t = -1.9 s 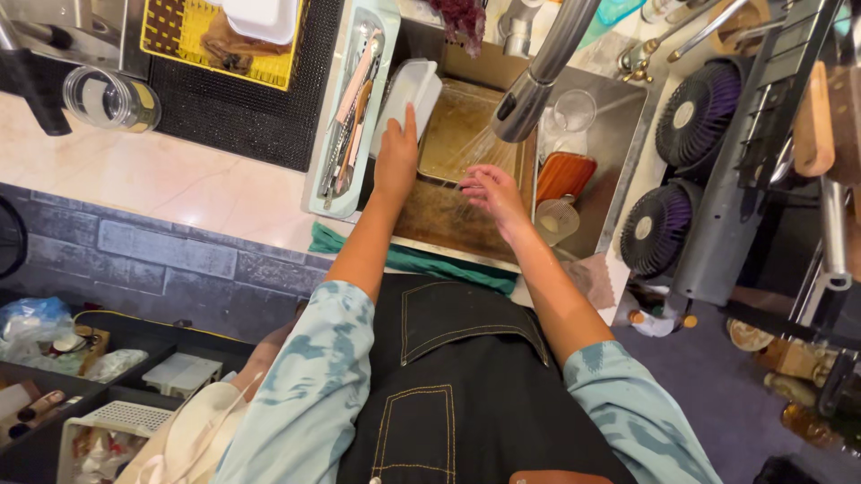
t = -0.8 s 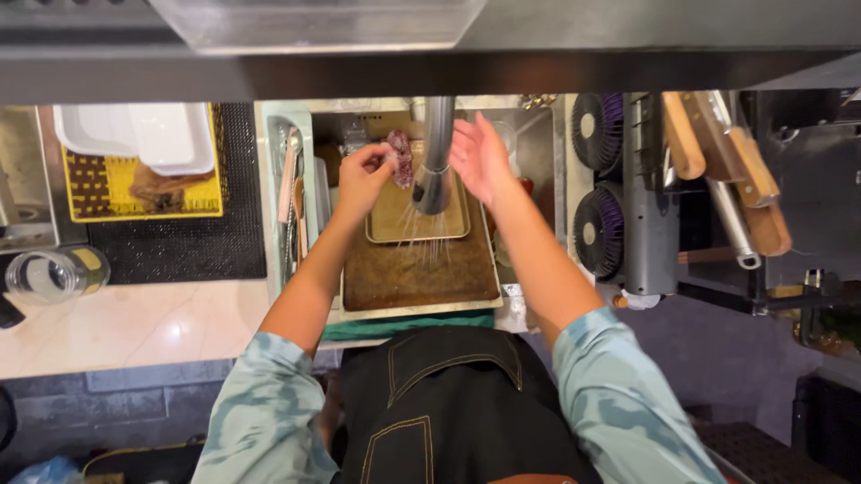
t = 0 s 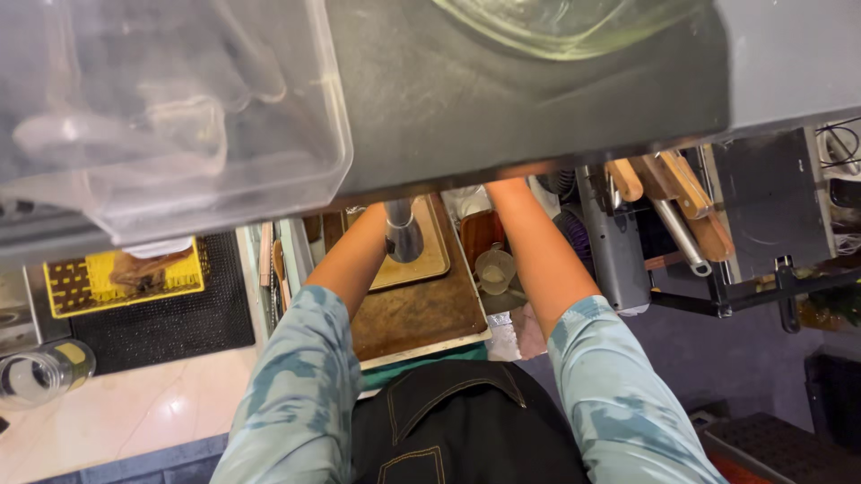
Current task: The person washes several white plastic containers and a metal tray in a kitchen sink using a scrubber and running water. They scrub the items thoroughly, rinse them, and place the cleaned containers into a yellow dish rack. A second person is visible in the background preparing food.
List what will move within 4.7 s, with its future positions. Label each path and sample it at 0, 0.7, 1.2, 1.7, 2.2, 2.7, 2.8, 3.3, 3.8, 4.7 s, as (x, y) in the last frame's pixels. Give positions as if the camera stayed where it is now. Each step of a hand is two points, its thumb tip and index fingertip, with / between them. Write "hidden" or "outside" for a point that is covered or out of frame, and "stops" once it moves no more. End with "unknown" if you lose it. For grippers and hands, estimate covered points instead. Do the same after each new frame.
purple mesh scrubber: (416, 176) (394, 200) (379, 218) (399, 261) (411, 272) (406, 250) (405, 256) (424, 262) (416, 261) (453, 254)
left hand: (420, 166)/(420, 162) (409, 151)/(406, 152) (372, 225)/(372, 200) (391, 254)/(393, 232) (403, 252)/(410, 244) (400, 244)/(407, 228) (391, 240)/(403, 229) (415, 253)/(423, 242) (418, 246)/(430, 232) (416, 256)/(416, 243)
right hand: (469, 129)/(467, 117) (466, 169)/(462, 149) (418, 159)/(408, 143) (404, 164)/(397, 154) (425, 247)/(401, 241) (416, 243)/(394, 243) (414, 241)/(395, 245) (426, 246)/(408, 248) (439, 243)/(424, 246) (476, 223)/(457, 220)

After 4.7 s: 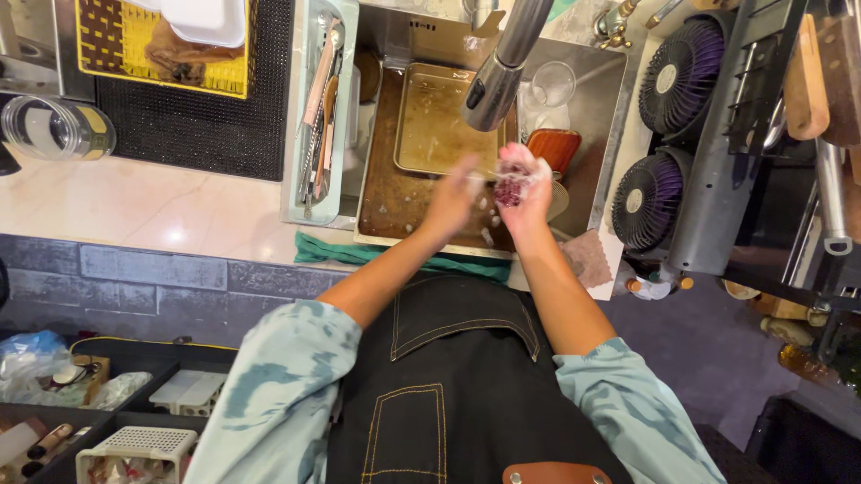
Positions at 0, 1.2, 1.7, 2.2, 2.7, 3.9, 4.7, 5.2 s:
purple mesh scrubber: (513, 184) (521, 207) (469, 159) (487, 146) (442, 154) (422, 173) (445, 138) (500, 122)
small gold metal tray: (444, 121) (396, 115) (391, 157) (445, 189) (457, 190) (472, 167) (455, 193) (431, 197)
left hand: (470, 179)/(472, 166) (368, 145)/(351, 116) (346, 169)/(332, 155) (393, 177)/(389, 160) (399, 171)/(394, 152) (398, 165)/(405, 150) (399, 177)/(398, 147) (377, 173)/(373, 137)
right hand: (541, 159)/(522, 151) (539, 190)/(530, 192) (481, 148)/(483, 128) (471, 144)/(499, 97) (429, 160)/(439, 122) (416, 186)/(406, 145) (431, 128)/(425, 107) (488, 116)/(504, 82)

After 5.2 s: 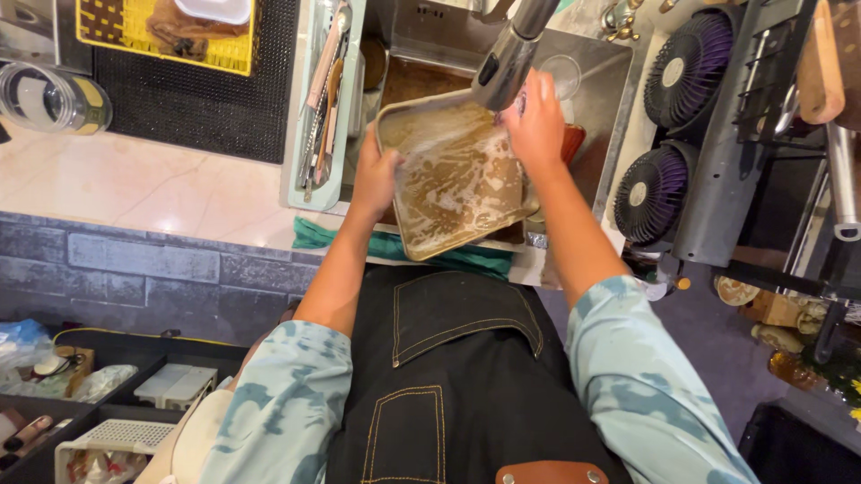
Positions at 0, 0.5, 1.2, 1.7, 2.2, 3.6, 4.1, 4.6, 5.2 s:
purple mesh scrubber: (518, 106) (523, 137) (455, 137) (447, 135) (494, 186) (491, 177) (600, 213) (569, 215) (522, 141)
small gold metal tray: (455, 172) (451, 149) (514, 182) (504, 146) (464, 115) (455, 128) (507, 167) (492, 149) (496, 165)
left hand: (394, 155)/(391, 119) (390, 151)/(378, 105) (446, 166)/(444, 115) (430, 116)/(425, 96) (370, 120)/(372, 109) (461, 163)/(426, 106) (426, 159)/(427, 148) (418, 150)/(440, 145) (478, 185)/(489, 180)
right hand: (506, 101)/(524, 66) (520, 128)/(544, 103) (461, 85)/(457, 81) (449, 105)/(456, 65) (480, 184)/(489, 179) (484, 174)/(481, 158) (594, 200)/(580, 191) (584, 154)/(570, 167) (546, 106)/(542, 112)

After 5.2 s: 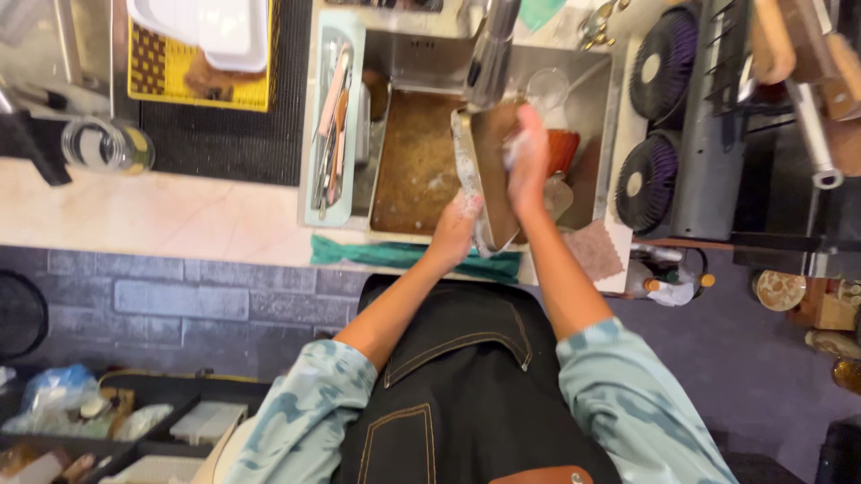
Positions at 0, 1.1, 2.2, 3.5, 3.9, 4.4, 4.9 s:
purple mesh scrubber: (514, 148) (583, 133) (542, 159) hidden (573, 106) (539, 153) (519, 181)
small gold metal tray: (490, 175) (559, 158) (564, 152) (564, 102) (649, 116) (520, 115) (436, 141)
left hand: (474, 196)/(485, 189) (508, 208)/(508, 209) (457, 227)/(463, 220) (508, 211)/(525, 182) (515, 264)/(522, 248) (476, 198)/(486, 178) (413, 210)/(417, 203)
right hand: (532, 113)/(531, 119) (596, 115)/(578, 108) (544, 140)/(562, 103) (536, 170)/(515, 140) (589, 128)/(562, 103) (467, 175)/(446, 173) (507, 186)/(512, 182)

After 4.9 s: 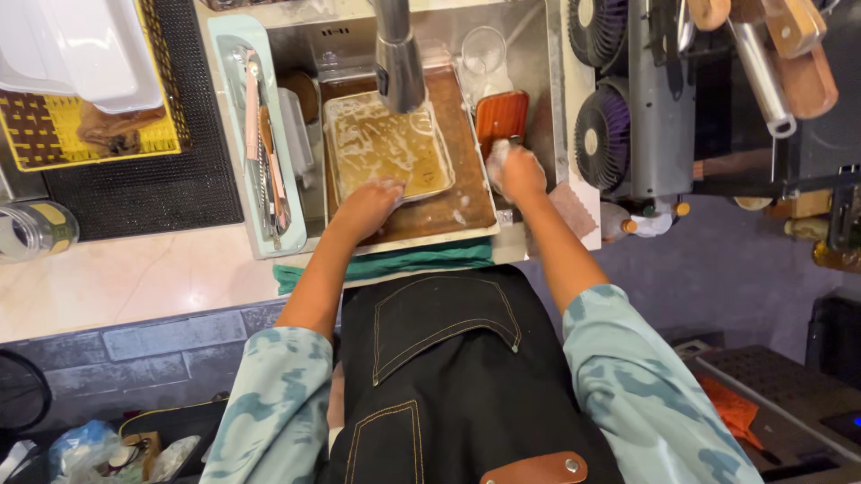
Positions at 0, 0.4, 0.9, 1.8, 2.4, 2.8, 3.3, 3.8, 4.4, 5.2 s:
purple mesh scrubber: (502, 161) (527, 173) (528, 180) (481, 202) (470, 199) (484, 207) (507, 172) (477, 155) (483, 174) (543, 164)
small gold metal tray: (387, 145) (384, 113) stops
clear plastic measuring cup: (513, 172) (518, 172) (473, 171) (445, 190) (437, 195) (431, 202) (434, 204) (428, 205) (408, 130) (394, 68)
small metal spoon: hidden hidden hidden (516, 169) (516, 169) (516, 169) (516, 169) (516, 169) (516, 169) (544, 145)
left hand: (390, 204)/(395, 196) (396, 202)/(393, 186) (468, 188)/(459, 149) (432, 151)/(449, 152) (432, 151)/(450, 155) (408, 170)/(435, 153) (421, 181)/(445, 172) (440, 207)/(449, 195) (425, 155)/(414, 139) (455, 181)/(452, 157)
right hand: (489, 168)/(494, 162) (521, 177)/(519, 176) (517, 155)/(511, 160) (475, 211)/(459, 192) (465, 193)/(445, 192) (496, 160)/(461, 167) (518, 143)/(490, 147) (451, 165)/(447, 159) (500, 147)/(484, 151) (534, 153)/(536, 154)

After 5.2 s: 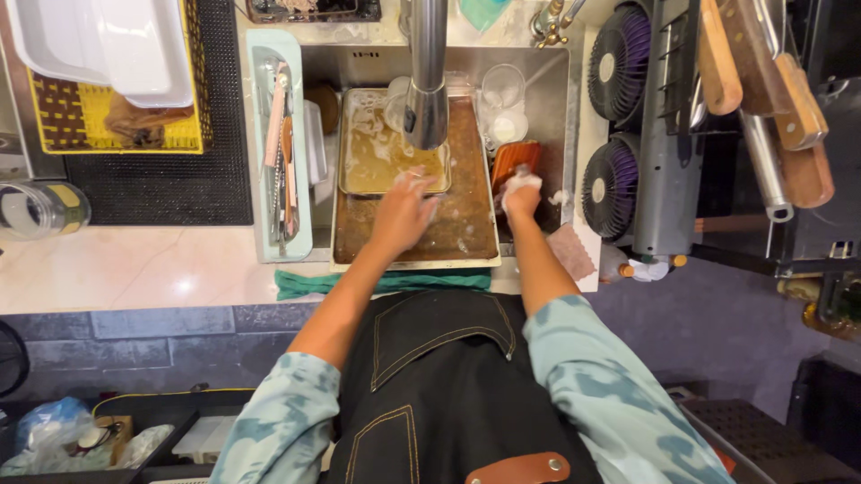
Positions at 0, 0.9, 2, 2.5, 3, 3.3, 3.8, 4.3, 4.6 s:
purple mesh scrubber: (521, 188) (498, 164) (547, 127) (440, 173) (430, 191) (497, 126) (525, 163) (434, 195) (514, 154)
reddish wooden tray: (515, 163) (515, 163) (504, 163) (473, 123) (471, 139) (471, 185) (456, 164) (362, 143) (366, 154)
small metal spoon: (522, 172) (471, 191) hidden hidden hidden hidden hidden hidden hidden
left hand: (435, 201)/(434, 179) (447, 219)/(449, 219) (429, 186)/(421, 154) (422, 177)/(422, 153) (420, 186)/(430, 170) (432, 194)/(442, 189) (428, 215)/(426, 180) (367, 170)/(366, 167) (357, 179)/(360, 175)
right hand: (512, 177)/(514, 178) (494, 146)/(488, 155) (539, 140)/(533, 131) (423, 188)/(416, 178) (420, 211)/(409, 177) (473, 143)/(483, 122) (544, 164)/(524, 139) (437, 170)/(421, 174) (507, 142)/(504, 141)

